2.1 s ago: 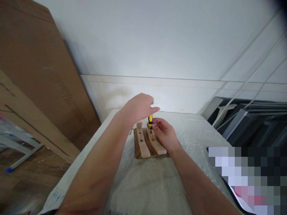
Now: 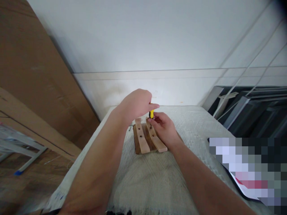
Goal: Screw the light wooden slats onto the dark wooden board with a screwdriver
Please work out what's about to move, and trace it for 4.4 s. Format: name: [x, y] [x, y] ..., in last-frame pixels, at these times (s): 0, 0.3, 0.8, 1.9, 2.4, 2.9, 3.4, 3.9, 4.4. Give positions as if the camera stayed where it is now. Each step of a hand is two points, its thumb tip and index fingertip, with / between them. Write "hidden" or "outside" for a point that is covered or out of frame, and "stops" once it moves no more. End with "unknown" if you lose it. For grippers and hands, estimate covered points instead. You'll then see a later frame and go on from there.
left hand: [158, 106]/[147, 108] [154, 108]/[150, 107] [156, 108]/[148, 107] [158, 106]/[148, 104] [157, 107]/[148, 105] [156, 106]/[149, 105] [153, 106]/[146, 106] [154, 107]/[147, 107] [153, 108]/[148, 112]

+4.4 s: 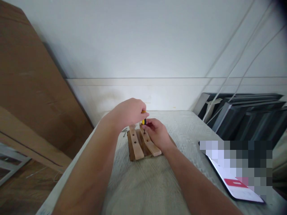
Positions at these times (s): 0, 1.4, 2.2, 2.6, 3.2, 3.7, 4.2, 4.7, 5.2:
left hand: [146, 115]/[142, 119] [149, 114]/[139, 116] [147, 114]/[138, 116] [150, 111]/[140, 112] [145, 113]/[143, 114] [149, 113]/[145, 112] [146, 114]/[149, 117] [151, 114]/[140, 114] [151, 116]/[145, 114]

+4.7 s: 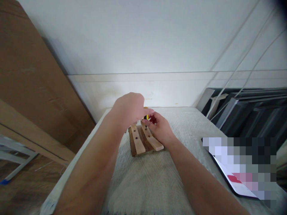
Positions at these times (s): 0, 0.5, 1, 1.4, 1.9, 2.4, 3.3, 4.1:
left hand: [152, 109]/[141, 109] [153, 111]/[146, 109] [151, 111]/[150, 109] [149, 109]/[145, 110] [150, 110]/[141, 109] [153, 108]/[142, 109] [148, 110]/[142, 111] [155, 108]/[144, 106]

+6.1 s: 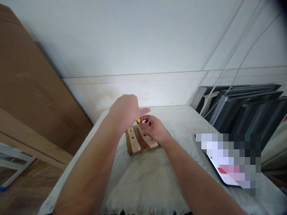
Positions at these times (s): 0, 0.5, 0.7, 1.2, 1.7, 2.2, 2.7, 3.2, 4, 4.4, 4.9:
yellow and black screwdriver: [139, 120] [140, 119] [142, 119] [149, 112] [151, 112] [154, 111] [158, 110] [156, 112] [155, 115] [153, 115] [150, 116]
small dark screw: hidden hidden hidden hidden hidden hidden [125, 98] [142, 120] [145, 134] stops
left hand: [146, 111]/[137, 108] [143, 111]/[135, 110] [145, 113]/[136, 112] [149, 104]/[140, 105] [118, 117]/[120, 117] [124, 127]/[123, 127] [126, 102]/[126, 102] [142, 120]/[144, 118] [145, 135]/[146, 134] [145, 136]/[144, 135] [145, 135]/[144, 135]
right hand: [141, 124]/[139, 121] [141, 123]/[140, 120] [140, 123]/[143, 123] [145, 117]/[148, 116] [148, 116]/[148, 114] [149, 114]/[150, 114] [153, 114]/[153, 112] [154, 118]/[150, 117] [153, 119]/[149, 118] [151, 123]/[147, 120] [148, 123]/[145, 122]

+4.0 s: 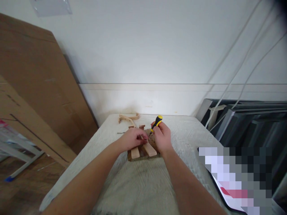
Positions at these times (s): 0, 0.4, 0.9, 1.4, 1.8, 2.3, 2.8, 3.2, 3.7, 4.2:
yellow and black screwdriver: [157, 123] [154, 123] [152, 123] [149, 123] [148, 124] [148, 126] [147, 124] [145, 127] [145, 125] [146, 124]
left hand: [146, 142]/[147, 141] [146, 142]/[145, 142] [146, 142]/[145, 142] [146, 142]/[145, 142] [141, 138]/[144, 139] [151, 119]/[145, 119] [148, 119]/[150, 119] [146, 117]/[141, 119] [147, 115]/[143, 116] [145, 119]/[148, 119]
right hand: [155, 127]/[151, 126] [152, 130]/[148, 127] [150, 130]/[147, 128] [148, 131]/[146, 130] [144, 130]/[146, 131] [144, 130]/[146, 132] [145, 130]/[144, 130] [142, 131]/[145, 129] [144, 130]/[143, 127] [143, 131]/[142, 128]

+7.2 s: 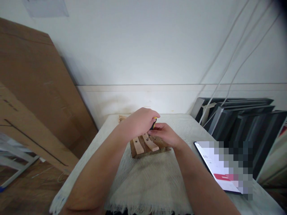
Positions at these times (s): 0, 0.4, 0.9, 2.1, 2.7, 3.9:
left hand: [153, 120]/[154, 128] [153, 122]/[153, 129] [154, 122]/[154, 130] [157, 121]/[150, 123] [154, 120]/[150, 121] [153, 118]/[146, 119]

